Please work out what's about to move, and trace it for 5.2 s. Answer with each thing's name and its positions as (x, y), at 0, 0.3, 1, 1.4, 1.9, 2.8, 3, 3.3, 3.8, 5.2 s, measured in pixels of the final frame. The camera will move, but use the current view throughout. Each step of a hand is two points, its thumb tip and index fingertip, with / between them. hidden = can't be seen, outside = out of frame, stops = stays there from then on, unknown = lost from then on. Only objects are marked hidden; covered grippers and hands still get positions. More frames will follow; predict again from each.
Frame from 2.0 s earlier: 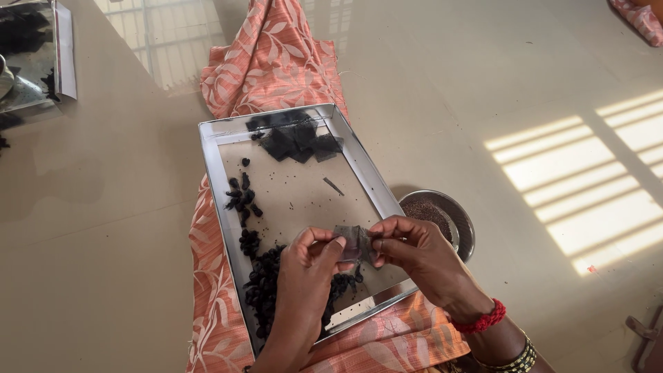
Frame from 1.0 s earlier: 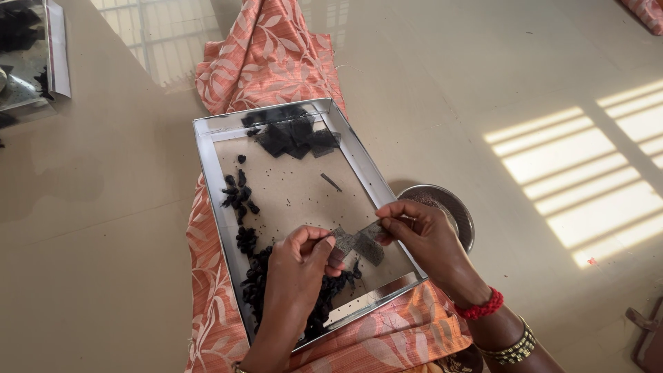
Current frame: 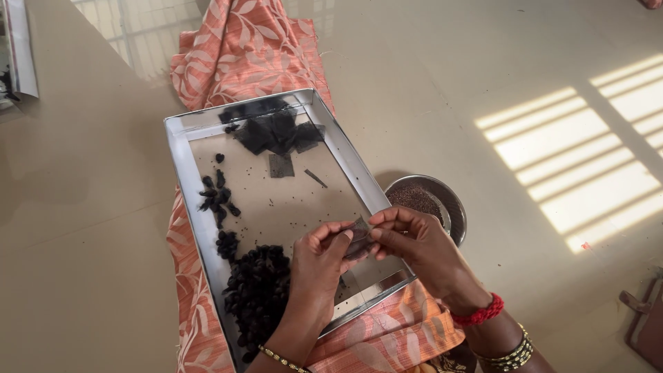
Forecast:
black mesh seed wrapper: (357, 237) (355, 242) (393, 222) (427, 211) (425, 214) (417, 209) (419, 211) (422, 214) (413, 221) (333, 300)
left hand: (346, 232)/(355, 228) (344, 235)/(355, 230) (385, 213)/(397, 212) (420, 205)/(429, 206) (423, 209)/(435, 210) (410, 207)/(419, 205) (409, 208)/(418, 206) (414, 209)/(427, 210) (398, 219)/(413, 217) (316, 294)/(333, 288)
right hand: (380, 229)/(372, 223) (423, 222)/(419, 212) (429, 223)/(425, 219) (456, 204)/(445, 201) (440, 210)/(432, 202) (421, 234)/(416, 229) (436, 223)/(434, 218) (443, 208)/(436, 197) (438, 208)/(431, 198) (342, 290)/(337, 287)

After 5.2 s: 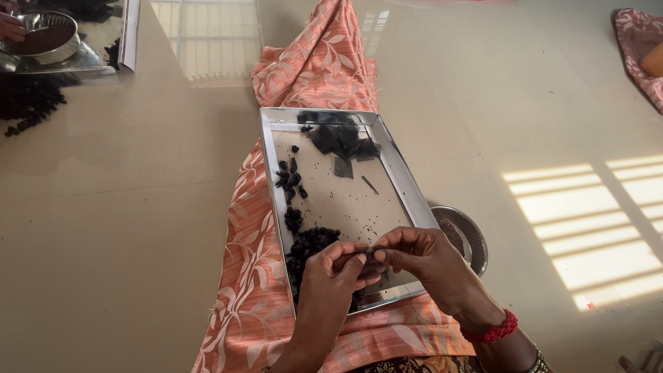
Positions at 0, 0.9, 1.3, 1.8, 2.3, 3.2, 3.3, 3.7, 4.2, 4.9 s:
black mesh seed wrapper: (372, 262) (368, 271) (367, 269) (370, 263) (371, 265) (376, 267) (375, 272) (377, 269) (367, 275) (375, 277)
left hand: (360, 252)/(373, 253) (357, 266)/(362, 260) (362, 265)/(362, 261) (360, 260)/(367, 254) (363, 264)/(367, 255) (371, 269)/(379, 262) (372, 270)/(378, 265) (370, 268)/(377, 262) (358, 266)/(365, 264) (369, 284)/(373, 276)
right hand: (381, 255)/(374, 254) (376, 263)/(366, 261) (373, 268)/(363, 266) (379, 265)/(367, 261) (378, 264)/(366, 265) (382, 266)/(371, 265) (382, 267)/(372, 266) (383, 269)/(376, 267) (373, 278)/(363, 267) (383, 272)/(377, 272)

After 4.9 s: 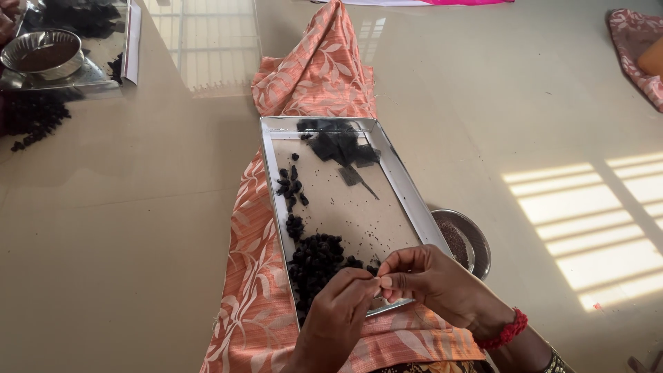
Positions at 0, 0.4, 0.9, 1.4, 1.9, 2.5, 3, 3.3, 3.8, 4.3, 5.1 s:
black mesh seed wrapper: (378, 283) (375, 279) (375, 290) (370, 284) (374, 290) (371, 276) (387, 253) (389, 250) (392, 246) (395, 242) (400, 231)
left hand: (373, 291)/(376, 282) (364, 275)/(367, 265) (371, 300)/(372, 291) (364, 285)/(370, 281) (370, 301)/(369, 295) (367, 288)/(365, 267) (351, 279)/(348, 272) (339, 272)/(338, 269) (361, 268)/(361, 255) (374, 273)/(372, 254) (367, 292)/(371, 282)
right hand: (386, 278)/(380, 278) (383, 281)/(377, 280) (385, 291)/(378, 289) (379, 290)/(374, 290) (380, 292)/(376, 291) (375, 279)/(385, 272) (390, 257)/(386, 250) (402, 249)/(399, 246) (375, 270)/(363, 265) (396, 241)/(399, 244) (396, 250)/(402, 254)

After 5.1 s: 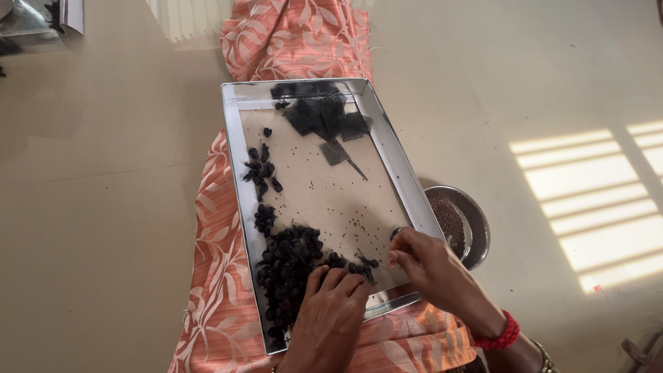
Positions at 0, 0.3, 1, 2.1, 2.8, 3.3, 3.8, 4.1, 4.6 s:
black mesh seed wrapper: (396, 233) (396, 233) (396, 233) (396, 233) (386, 240) (379, 246) (365, 260) (361, 264) (362, 273)
string of black mesh bundles: (293, 269) (293, 269) (293, 269) (306, 266) (301, 262) (292, 263) (297, 260) stops
left hand: (357, 304)/(362, 291) (355, 304)/(361, 292) (366, 296)/(369, 276) (377, 282)/(383, 283) (370, 291)/(375, 296) (356, 259)/(365, 263) (363, 267)/(366, 262) (361, 268)/(362, 269) (360, 271)/(359, 274)
right hand: (392, 255)/(398, 259) (383, 270)/(383, 261) (404, 250)/(404, 258) (430, 312)/(420, 309) (389, 228)/(396, 226) (384, 252)/(382, 244) (378, 270)/(367, 263) (375, 282)/(365, 270) (369, 291)/(354, 268)

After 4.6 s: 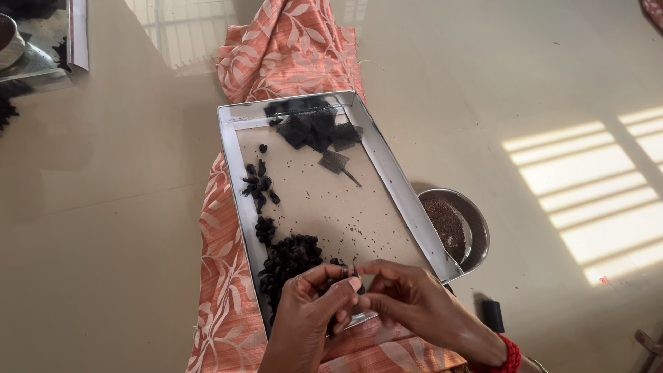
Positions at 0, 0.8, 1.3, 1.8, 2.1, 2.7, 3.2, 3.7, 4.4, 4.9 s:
black mesh seed wrapper: (356, 282) (379, 294) (367, 286) (371, 296) (367, 289) (352, 280) (363, 291) (351, 278) (351, 288) (336, 271)
left hand: (354, 280)/(354, 283) (365, 291)/(371, 288) (363, 285)/(365, 286) (363, 291)/(368, 293) (361, 287)/(364, 288) (342, 278)/(355, 274) (354, 286)/(363, 284) (346, 283)/(353, 279) (339, 284)/(341, 284) (320, 281)/(328, 271)
right hand: (365, 299)/(349, 277) (370, 294)/(354, 292) (395, 274)/(384, 280) (389, 273)/(378, 274) (418, 287)/(408, 278) (381, 319)/(358, 299) (465, 240)/(453, 239) (408, 311)/(395, 292) (382, 262)/(370, 228) (346, 320)/(330, 281)

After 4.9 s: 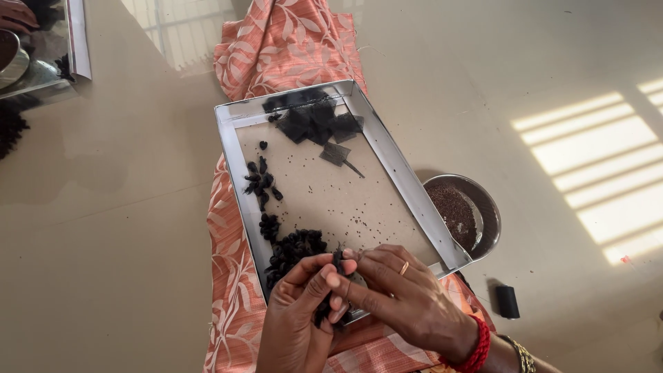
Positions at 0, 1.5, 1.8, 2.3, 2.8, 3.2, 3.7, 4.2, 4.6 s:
string of black mesh bundles: (299, 260) (309, 273) (311, 270) (319, 272) (315, 267) (318, 264) (322, 265) (321, 270) (321, 273)
small black mesh bundle: (277, 194) (277, 194) (275, 194) (310, 236) (338, 253) (337, 255) (340, 270) (337, 262) (344, 264)
left hand: (324, 270)/(332, 259) (348, 290)/(341, 296) (352, 292)/(352, 295) (303, 254)/(311, 247) (334, 264)/(334, 259) (335, 265)/(337, 263) (331, 273)/(329, 271) (327, 268)/(329, 265) (332, 269)/(336, 268)
right hand: (351, 308)/(331, 270) (372, 199)/(360, 191) (278, 204)/(279, 195) (330, 249)/(324, 238) (351, 266)/(343, 258) (360, 278)/(346, 259) (370, 269)/(360, 277) (351, 291)/(335, 296) (346, 292)/(323, 266)

